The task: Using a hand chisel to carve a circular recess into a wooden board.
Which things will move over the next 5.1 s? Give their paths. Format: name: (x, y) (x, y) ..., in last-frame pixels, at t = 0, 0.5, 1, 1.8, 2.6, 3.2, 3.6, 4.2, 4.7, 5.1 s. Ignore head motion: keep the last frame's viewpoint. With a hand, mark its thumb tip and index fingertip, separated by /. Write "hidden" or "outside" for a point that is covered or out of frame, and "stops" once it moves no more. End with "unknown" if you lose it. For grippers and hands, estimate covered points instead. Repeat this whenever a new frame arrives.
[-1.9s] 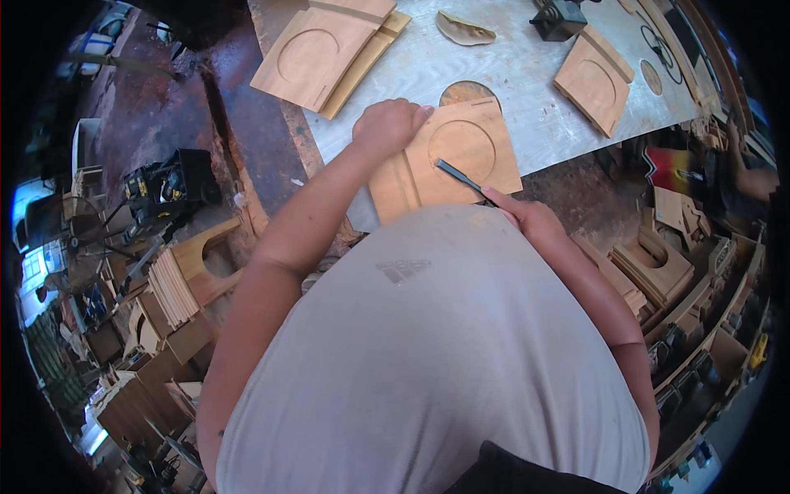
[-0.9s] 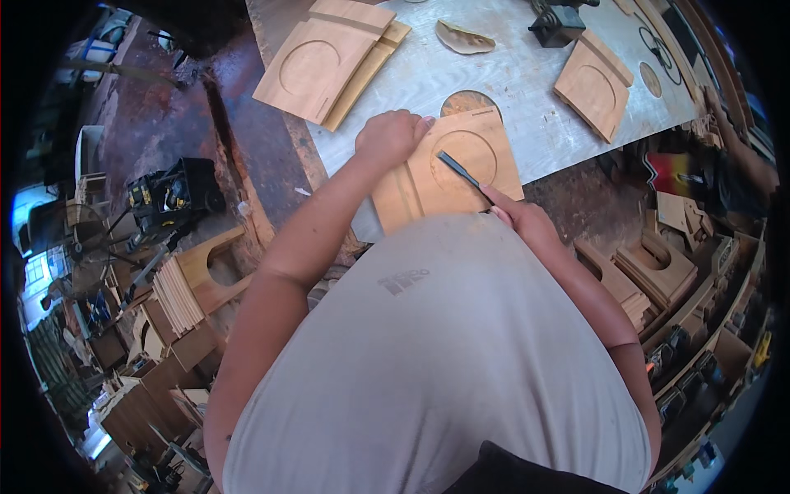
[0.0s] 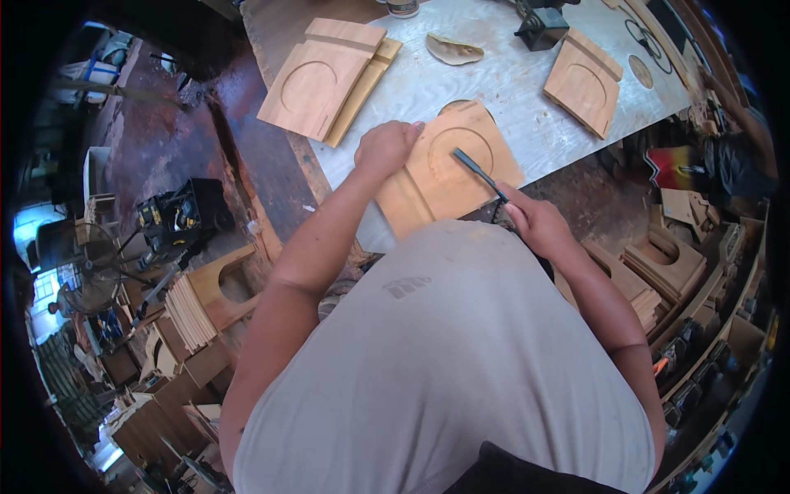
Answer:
wooden board with circular recess: (447, 170) (444, 157) (443, 159) (448, 158) (447, 157) (449, 157) (459, 158) (464, 155) (465, 157) (474, 167)
hand chisel: (490, 183) (476, 176) (470, 177) (465, 175) (459, 168) (470, 179) (486, 178) (465, 176) (467, 176) (494, 195)
left hand: (420, 121)/(411, 135) (400, 141)/(394, 155) (405, 103)/(406, 83) (405, 106)/(409, 88) (402, 105)/(407, 87) (389, 117)/(382, 108) (391, 121)/(377, 123) (401, 112)/(400, 118) (400, 115)/(398, 119) (416, 131)/(416, 127)
right hand: (508, 203)/(498, 177) (499, 193)/(487, 171) (492, 195)/(479, 174) (487, 195)/(474, 173) (481, 192)/(472, 170) (492, 194)/(479, 174) (512, 194)/(497, 175) (488, 197)/(477, 175) (492, 196)/(480, 176) (521, 210)/(505, 191)

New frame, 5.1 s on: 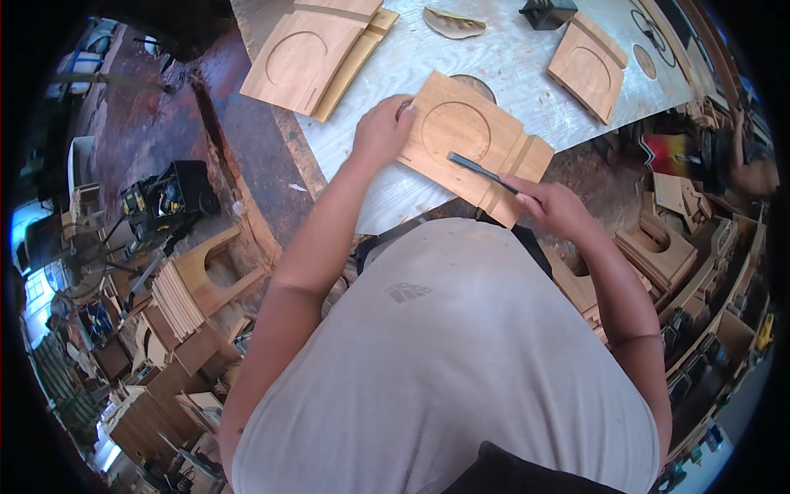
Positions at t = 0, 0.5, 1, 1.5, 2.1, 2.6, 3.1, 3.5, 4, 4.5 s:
hand chisel: (492, 177) (484, 180) (479, 178) (485, 183) (476, 180) (480, 183) (476, 180) (471, 173) (479, 179) (483, 178)
left hand: (411, 107)/(410, 103) (411, 97)/(414, 92) (412, 99)/(414, 92) (406, 116)/(401, 90) (410, 105)/(407, 76) (407, 106)/(408, 82) stops
right hand: (521, 193)/(505, 173) (511, 199)/(497, 177) (504, 199)/(492, 177) (508, 202)/(495, 179) (498, 202)/(488, 178) (500, 203)/(490, 179) (500, 204)/(489, 179) (491, 195)/(482, 170) (501, 201)/(490, 174) (505, 199)/(493, 173)

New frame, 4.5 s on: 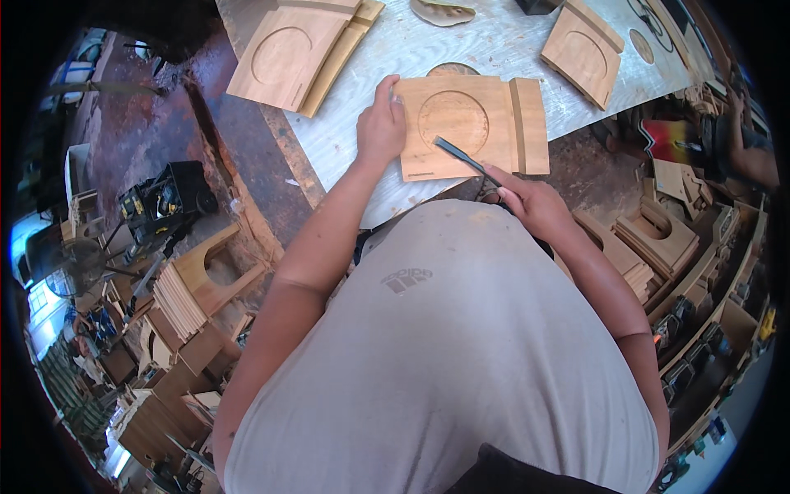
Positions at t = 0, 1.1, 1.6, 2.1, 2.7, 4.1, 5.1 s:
hand chisel: (476, 167) (463, 146) (473, 168) (474, 169) (464, 162) (466, 161) (464, 150)
left hand: (397, 97)/(396, 75) (396, 100)/(387, 83) (407, 94)/(402, 90) (399, 101)/(402, 97) (398, 102)/(403, 99) unknown
right hand: (500, 187)/(487, 161) (486, 168)/(475, 144) (498, 189)/(484, 165) (496, 193)/(485, 166) (488, 187)/(477, 162) (489, 184)/(479, 161) (487, 175)/(477, 151)

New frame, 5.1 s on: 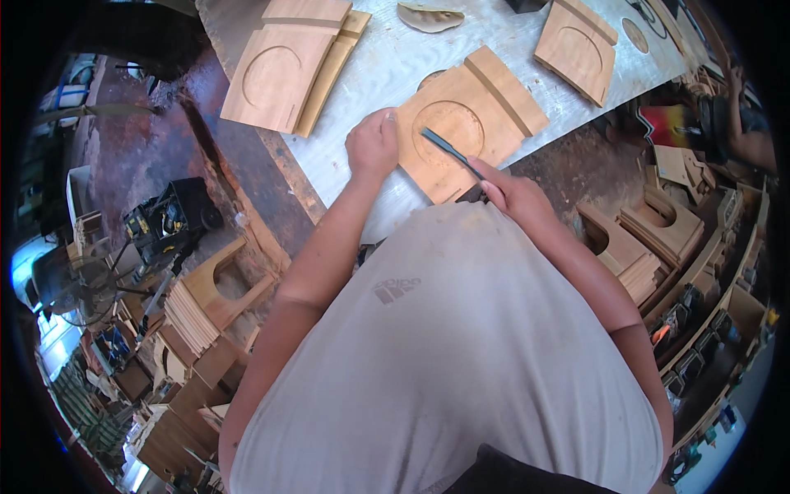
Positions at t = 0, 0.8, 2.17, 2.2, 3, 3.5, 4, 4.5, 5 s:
wooden board with circular recess: (464, 125) (465, 125) (465, 125) (464, 124) (452, 126) (488, 173) (412, 114) stops
hand chisel: (462, 158) (460, 150) (470, 166) (466, 162) (484, 151) (583, 109) (519, 92) (507, 85) (510, 87)
left hand: (390, 113)/(394, 109) (390, 112)/(394, 109) (389, 113)/(393, 110) (388, 112)/(392, 109) (396, 112)/(386, 115) (435, 187)/(427, 173) (351, 101)/(352, 110) (407, 136)/(396, 110) (418, 173)/(412, 142)
right hand: (486, 183)/(475, 159) (484, 174)/(473, 148) (488, 180)/(476, 157) (486, 178)/(473, 154) (498, 165)/(490, 142) (583, 125)/(571, 113) (523, 111)/(513, 102) (511, 106)/(504, 99) (512, 106)/(503, 99)

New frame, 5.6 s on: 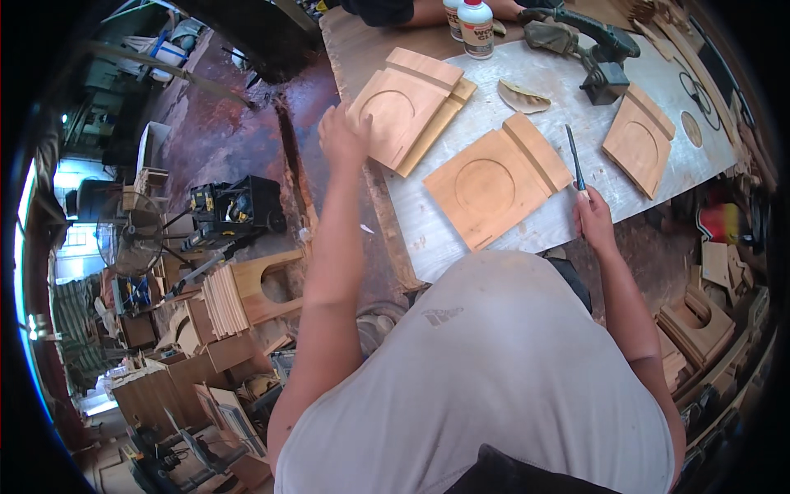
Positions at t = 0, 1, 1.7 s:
left hand: (372, 115)/(351, 104) (351, 96)/(338, 102) (480, 159)/(465, 140)

